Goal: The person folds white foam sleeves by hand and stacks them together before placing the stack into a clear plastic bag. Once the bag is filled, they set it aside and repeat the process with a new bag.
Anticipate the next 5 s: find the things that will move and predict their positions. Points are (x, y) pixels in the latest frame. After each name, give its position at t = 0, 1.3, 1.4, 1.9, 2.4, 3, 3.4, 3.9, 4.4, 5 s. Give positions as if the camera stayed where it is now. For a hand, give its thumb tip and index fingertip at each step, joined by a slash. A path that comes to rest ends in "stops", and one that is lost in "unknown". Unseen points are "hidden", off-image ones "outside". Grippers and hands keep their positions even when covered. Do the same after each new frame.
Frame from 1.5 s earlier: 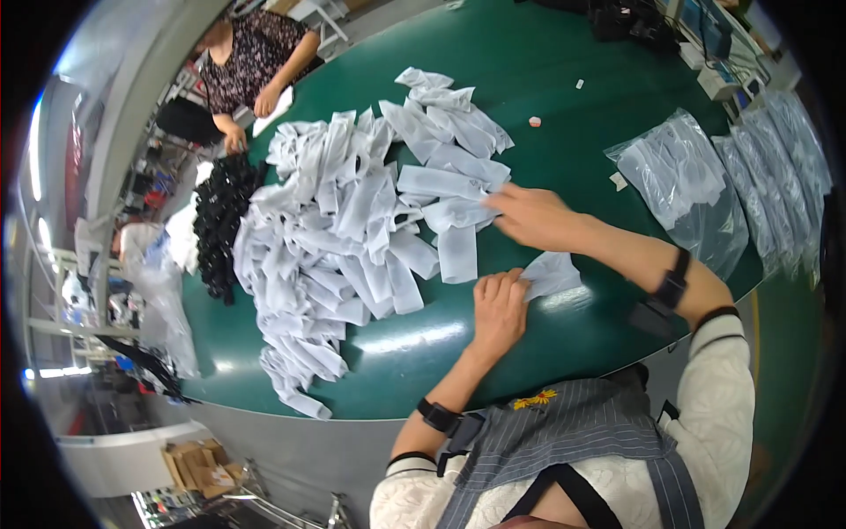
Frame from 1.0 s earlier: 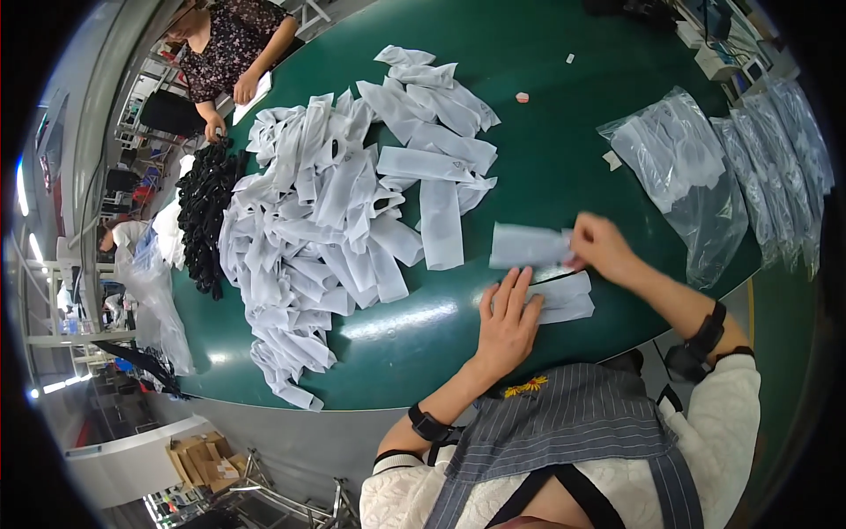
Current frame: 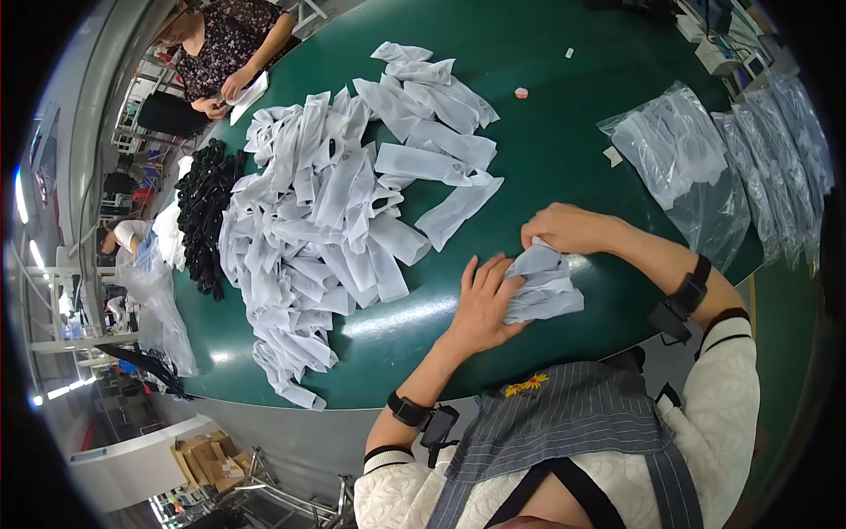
clear plastic bag: (678, 172) (678, 172) (678, 172) (678, 172) (684, 160) (692, 167) (660, 151) (671, 156) stops
stack of white foam sleeves: (535, 288) (498, 301) (491, 301) (499, 300) (716, 281) (651, 149) hidden hidden hidden hidden
left hand: (521, 317)/(522, 275) (499, 329)/(485, 283) (496, 328)/(474, 283) (470, 266)/(457, 235) (685, 258)/(700, 225) (729, 282)/(739, 268) (624, 226)/(632, 187) (400, 250)/(370, 247) (518, 259)/(493, 245) (460, 280)/(457, 256)
right hand: (544, 237)/(531, 240) (518, 323)/(491, 276) (516, 329)/(490, 277) (527, 318)/(501, 283) (704, 313)/(726, 271) (628, 156)/(639, 118) (664, 156)/(671, 125) (466, 232)/(445, 199) (469, 241)/(448, 232) (532, 273)/(535, 261)

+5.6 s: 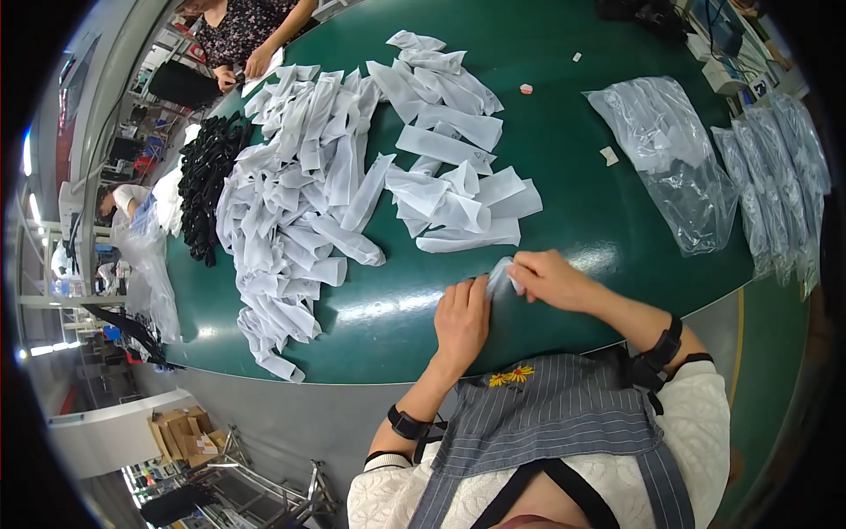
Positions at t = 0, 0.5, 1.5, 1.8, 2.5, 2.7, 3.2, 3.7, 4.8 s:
stack of white foam sleeves: (496, 279) (491, 275) (539, 299) (528, 303) (520, 297) (521, 294) (535, 249) (555, 244) hidden
white foam sleeve: (468, 237) (489, 260) hidden hidden hidden hidden hidden hidden hidden
white foam sleeve: (516, 204) (516, 204) (502, 234) (514, 279) hidden hidden hidden hidden hidden
left hand: (490, 304)/(482, 278) (479, 287)/(476, 272) (529, 324)/(533, 291) (514, 325)/(519, 288) (517, 328)/(510, 277) (513, 326)/(508, 272) (535, 289)/(514, 244) (560, 313)/(556, 266) (694, 270)/(699, 256)
right hand: (514, 264)/(527, 271) (520, 253)/(515, 244) (533, 241)/(534, 232) (541, 268)/(539, 259) (532, 256)/(520, 248) (541, 259)/(528, 248) (562, 311)/(563, 290) (559, 295)/(569, 236) (677, 198)/(699, 169)

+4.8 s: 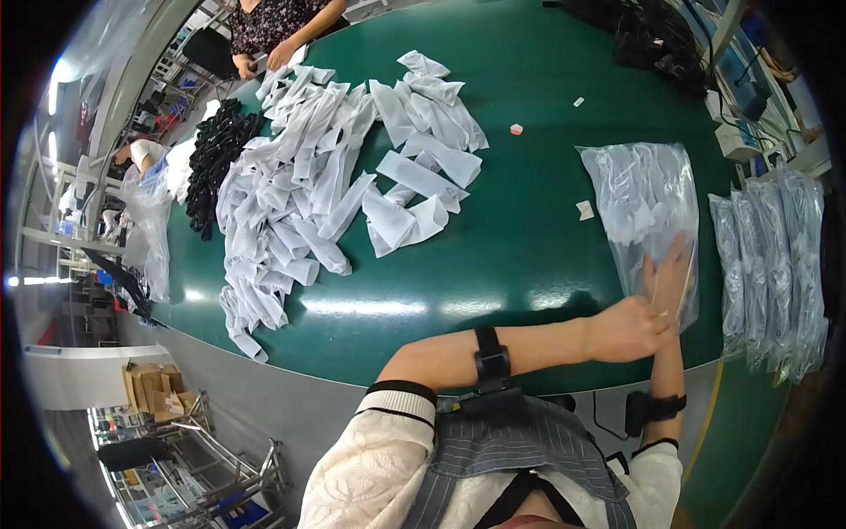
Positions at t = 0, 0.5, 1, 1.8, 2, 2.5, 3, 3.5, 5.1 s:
clear plastic bag: (645, 227) (635, 220) (635, 220) (635, 220) (635, 220) (635, 220) (635, 220) (635, 220) (641, 208)
stack of white foam sleeves: hidden hidden (463, 286) (455, 283) (455, 286) (470, 271) (468, 299) (497, 336) (634, 340)
white foam sleeve: hidden hidden hidden hidden hidden hidden (425, 183) (484, 190) hidden
left hand: (644, 336)/(653, 324) (392, 243)/(397, 225) (453, 312)/(450, 286) (446, 308)/(447, 285) (441, 305)/(444, 279) (453, 302)/(452, 268) (457, 320)/(463, 281) (477, 360)/(493, 312) (620, 296)/(637, 274)
right hand: (653, 258)/(683, 233) (507, 289)/(506, 269) (460, 254)/(457, 244) (459, 233)/(455, 227) (458, 217)/(455, 209) (411, 171)/(407, 155) (484, 263)/(492, 259) (504, 212)/(507, 194) (609, 370)/(645, 326)

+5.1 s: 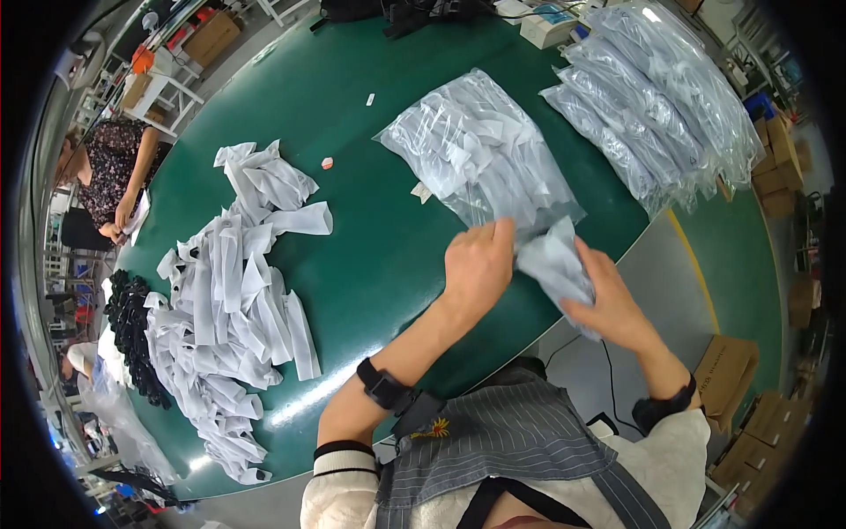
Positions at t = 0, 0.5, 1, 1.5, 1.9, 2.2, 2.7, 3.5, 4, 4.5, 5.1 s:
clear plastic bag: (478, 156) (497, 166) (505, 166) stops
stack of white foam sleeves: hidden hidden hidden (382, 331) (397, 341) (381, 363) (394, 353) (415, 343) (405, 352) (435, 351) (401, 303)
white foam sleeve: (303, 336) (303, 336) (303, 336) (303, 336) (303, 336) (307, 310) (364, 360) hidden hidden hidden hidden
white foam sleeve: hidden hidden hidden (375, 301) (387, 281) (387, 281) (387, 281) (409, 326) hidden hidden hidden
white foam sleeve: (300, 220) (300, 220) (300, 220) (300, 220) (300, 220) (300, 220) (300, 220) (300, 220) (354, 335) hidden hidden
white foam sleeve: hidden hidden hidden hidden hidden hidden (264, 275) (264, 275) (264, 275) (300, 281) hidden
left hand: (515, 246)/(516, 217) (581, 243)/(579, 230) (307, 349)/(293, 331) (424, 340)/(416, 332) (396, 349)/(383, 325) (377, 383)/(363, 365) (393, 372)/(385, 355) (410, 365)/(398, 341) (409, 369)/(382, 345) (445, 375)/(413, 341) (424, 326)/(378, 309)
right hand: (557, 314)/(564, 251) (511, 203)/(504, 169) (545, 290)/(540, 287) (420, 328)/(398, 301) (409, 328)/(402, 316) (354, 306)/(354, 295) (406, 332)/(400, 323) (427, 323)/(423, 322) (408, 289)/(397, 282) (341, 264)/(334, 259) (451, 373)/(439, 339)

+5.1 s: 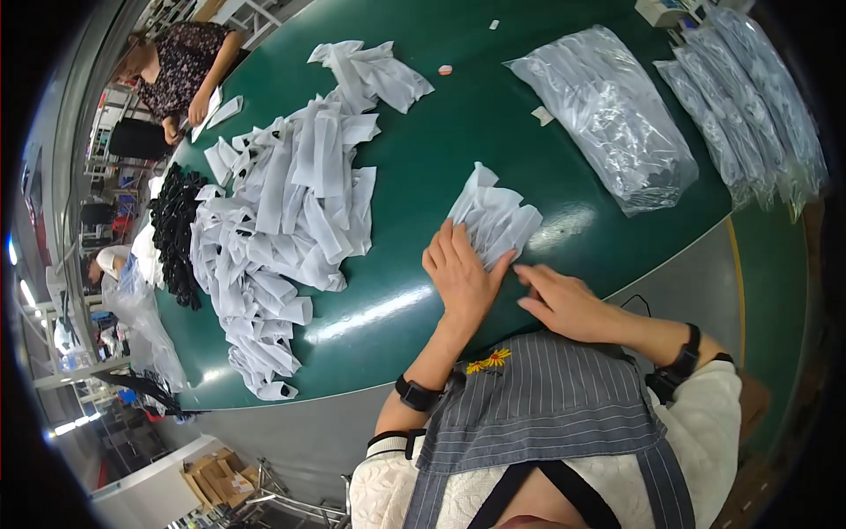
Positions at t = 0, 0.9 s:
stack of white foam sleeves: (490, 222) (535, 261)
left hand: (507, 252)/(467, 222) (498, 239)/(489, 211)
right hand: (526, 306)/(520, 269) (544, 312)/(553, 246)

